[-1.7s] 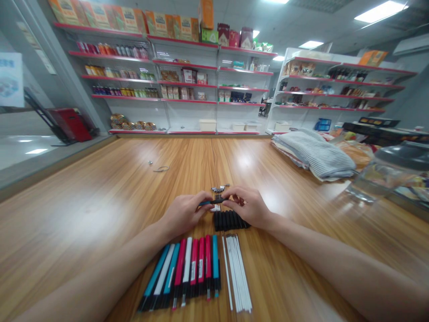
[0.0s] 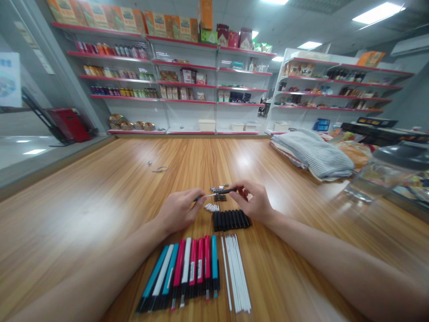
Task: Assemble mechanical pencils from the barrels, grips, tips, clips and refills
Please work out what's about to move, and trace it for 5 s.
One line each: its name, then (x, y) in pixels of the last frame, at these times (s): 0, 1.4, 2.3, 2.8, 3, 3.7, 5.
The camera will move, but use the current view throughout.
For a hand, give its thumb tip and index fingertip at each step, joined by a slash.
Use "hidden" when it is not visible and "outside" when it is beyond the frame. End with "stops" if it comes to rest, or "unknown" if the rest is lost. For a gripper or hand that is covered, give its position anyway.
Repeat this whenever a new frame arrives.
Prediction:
teal pencil barrel: (198, 199) (209, 202) (202, 198) (204, 198) (204, 198) (209, 200) (211, 187)
black pencil grip: (226, 191) (220, 201) (210, 196) (212, 196) (212, 197) (217, 200) (226, 187)
silver pencil tip: hidden hidden hidden hidden (231, 192) (222, 199) hidden
left hand: (206, 200)/(205, 200) (213, 208)/(214, 202) (205, 197)/(201, 199) (206, 198)/(202, 200) (208, 201)/(205, 199) (209, 204)/(208, 203) (192, 182)/(195, 192)
right hand: (232, 194)/(231, 190) (224, 206)/(223, 204) (234, 195)/(237, 195) (234, 194)/(236, 195) (232, 194)/(234, 194) (226, 203)/(222, 200) (235, 191)/(230, 189)

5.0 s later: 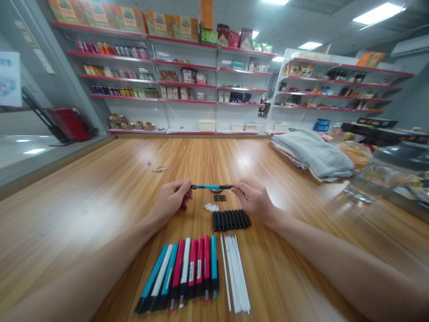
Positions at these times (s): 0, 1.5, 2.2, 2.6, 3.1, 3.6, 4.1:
teal pencil barrel: (210, 187) (210, 190) (207, 197) (211, 191) stops
left hand: (191, 182)/(195, 192) (198, 190)/(200, 187) (200, 189)/(203, 186) (201, 190)/(202, 192) (199, 188)/(203, 188) (197, 186)/(203, 188) (195, 183)/(201, 190)
right hand: (234, 190)/(229, 189) (234, 190)/(238, 199) (233, 193)/(235, 199) (235, 192)/(236, 198) (234, 192)/(234, 196) stops

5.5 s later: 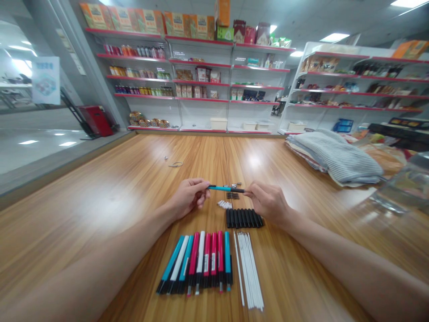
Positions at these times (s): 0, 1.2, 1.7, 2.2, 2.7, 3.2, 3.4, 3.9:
teal pencil barrel: (223, 189) (231, 190) (231, 189) (230, 196) (230, 196) (229, 190) (224, 183) (181, 191)
black pencil grip: (237, 191) (243, 186) (238, 174) (233, 178) (233, 177) (236, 174) (231, 171) (192, 197)
silver pencil tip: hidden hidden (243, 163) (234, 167) (235, 166) (239, 165) (237, 161) (199, 201)
left hand: (210, 182)/(210, 189) (218, 198)/(225, 193) (223, 220)/(236, 203) (223, 225)/(239, 209) (225, 222)/(239, 211) (229, 212)/(234, 202) (224, 194)/(222, 180) (175, 192)/(178, 191)
right hand: (248, 193)/(249, 196) (250, 188)/(252, 189) (239, 198)/(233, 190) (243, 208)/(229, 186) (243, 208)/(230, 187) (242, 205)/(230, 182) (243, 203)/(233, 180) (244, 198)/(232, 181)

